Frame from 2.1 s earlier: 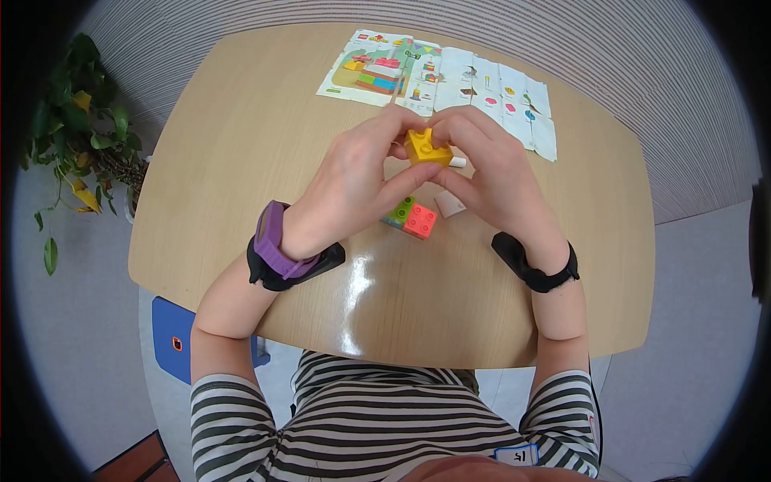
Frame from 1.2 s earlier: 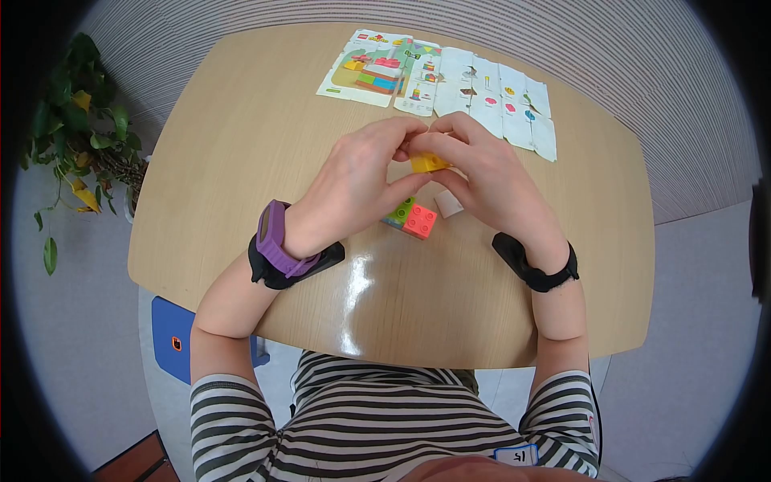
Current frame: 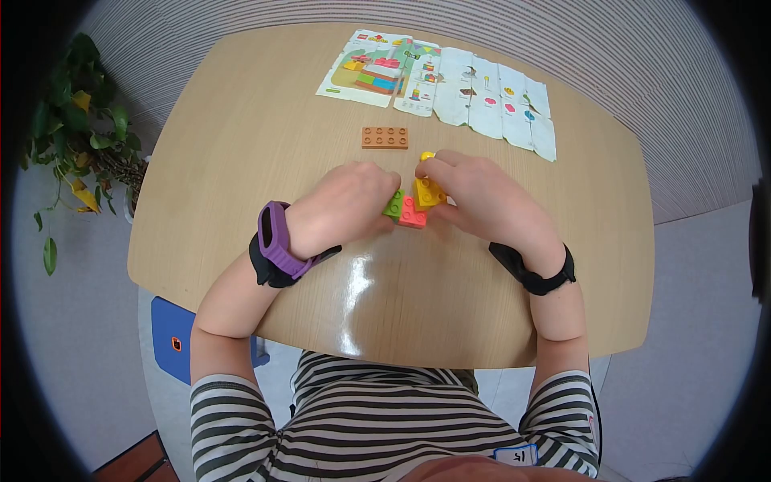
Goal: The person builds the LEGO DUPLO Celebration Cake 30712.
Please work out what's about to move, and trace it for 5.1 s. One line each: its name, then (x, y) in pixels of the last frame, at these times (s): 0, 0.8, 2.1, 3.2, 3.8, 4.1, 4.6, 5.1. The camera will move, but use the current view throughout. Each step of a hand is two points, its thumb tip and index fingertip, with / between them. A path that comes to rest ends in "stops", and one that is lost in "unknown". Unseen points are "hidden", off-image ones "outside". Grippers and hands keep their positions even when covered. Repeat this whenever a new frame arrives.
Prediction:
yellow square brick: (429, 192) (416, 203) stops
left hand: (383, 226)/(383, 196) (386, 222)/(383, 192) (390, 222)/(382, 196) (410, 221)/(397, 194) stops
right hand: (439, 208)/(423, 176) (432, 211)/(405, 188) (434, 213)/(408, 189) (426, 214)/(421, 189) stops

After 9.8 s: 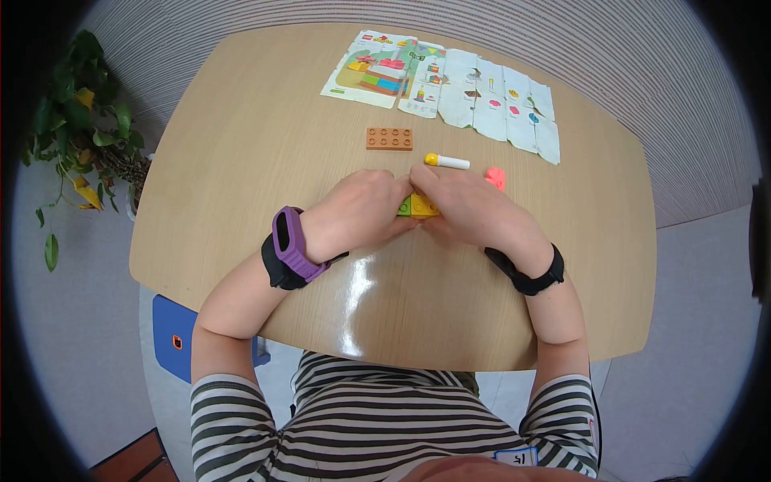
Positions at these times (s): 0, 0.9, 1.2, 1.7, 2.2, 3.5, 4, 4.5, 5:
left hand: (412, 223)/(400, 196) (410, 224)/(399, 196) (411, 223)/(399, 195) (392, 226)/(387, 195) (396, 224)/(392, 198) unknown
right hand: (429, 219)/(422, 192) (430, 222)/(422, 192) (420, 224)/(422, 191) (424, 221)/(426, 189) (452, 193)/(454, 168) (469, 204)/(458, 185) stops

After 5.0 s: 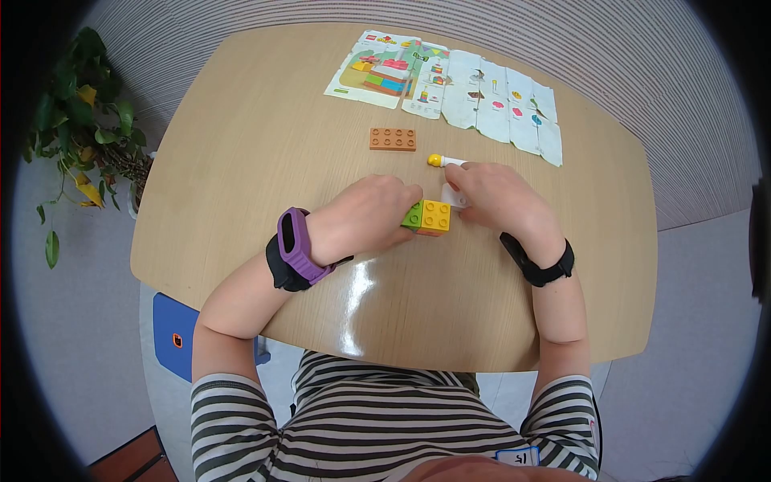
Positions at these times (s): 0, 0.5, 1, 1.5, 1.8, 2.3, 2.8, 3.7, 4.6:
yellow square brick: (436, 216) (427, 191) (427, 190) (422, 179) (423, 179) (427, 185) (419, 193) (423, 191) (420, 206)
green, blue and coral brick stack: (416, 221) (407, 198) (406, 197) (402, 186) (401, 186) (405, 192) (399, 200) (404, 198) (404, 209)
brown 2x4 plate: (393, 139) (393, 139) (393, 139) (393, 139) (393, 139) (393, 139) (393, 139) (389, 137) (420, 183)
white rounded brick: (454, 195) (455, 193) (455, 192) (458, 194) (455, 181) (459, 162) (445, 192) (454, 193) (454, 193)
left hand: (406, 234)/(405, 206) (393, 211)/(398, 174) (394, 209)/(392, 180) (389, 200)/(386, 169) (394, 205)/(393, 170) (395, 209)/(394, 181) (387, 211)/(383, 189) (394, 208)/(388, 187) (393, 200)/(395, 166)
right hand: (468, 207)/(458, 185) (470, 197)/(459, 180) (470, 204)/(461, 183) (477, 200)/(461, 177) (480, 188)/(462, 165) (482, 174)/(467, 148) (465, 194)/(455, 170) (414, 141)/(409, 130) (454, 200)/(445, 179)

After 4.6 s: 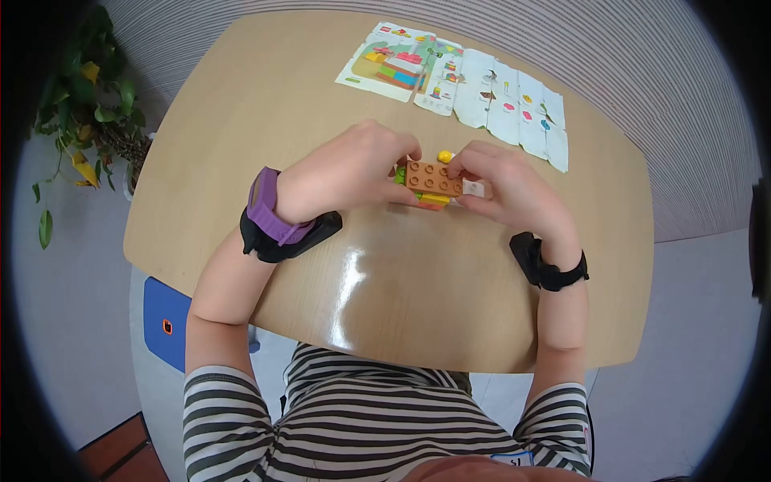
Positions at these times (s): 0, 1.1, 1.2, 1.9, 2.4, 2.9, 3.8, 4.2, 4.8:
white rounded brick: (473, 188) (473, 188) (473, 188) (473, 188) (473, 188) (473, 188) (465, 192) (485, 168) (442, 171)
left hand: (405, 194)/(409, 160) (403, 191)/(400, 163) (403, 189)/(401, 164) (393, 190)/(399, 166) (395, 193)/(402, 168) (397, 193)/(400, 173) (399, 202)/(409, 165) (405, 196)/(411, 159) (431, 191)/(442, 148)

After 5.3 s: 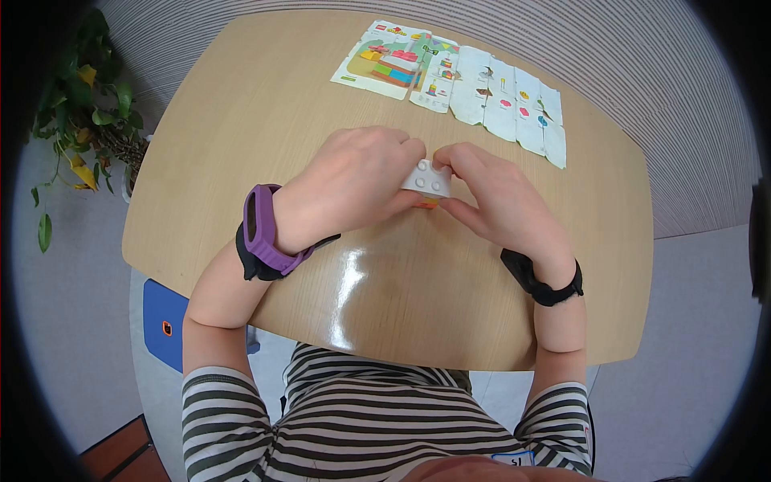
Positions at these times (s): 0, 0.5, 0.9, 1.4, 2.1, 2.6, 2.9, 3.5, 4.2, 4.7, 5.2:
green, blue and coral brick stack: (425, 206) (425, 206) (425, 206) (425, 206) (425, 206) (412, 204) stops
white toy candle with yellow flame: (442, 152) (442, 152) (442, 152) (442, 152) (442, 152) (442, 152) (442, 152) (442, 152) (453, 160) (453, 164) (457, 153)
right hand: (447, 200)/(440, 165) (444, 199)/(440, 165) (448, 199)/(442, 165) (450, 199)/(445, 163) (448, 198)/(445, 161) (451, 197)/(443, 164) (449, 197)/(443, 165) (452, 195)/(444, 158) (467, 172)/(461, 158) (474, 170)/(469, 162) (473, 153)/(467, 144)

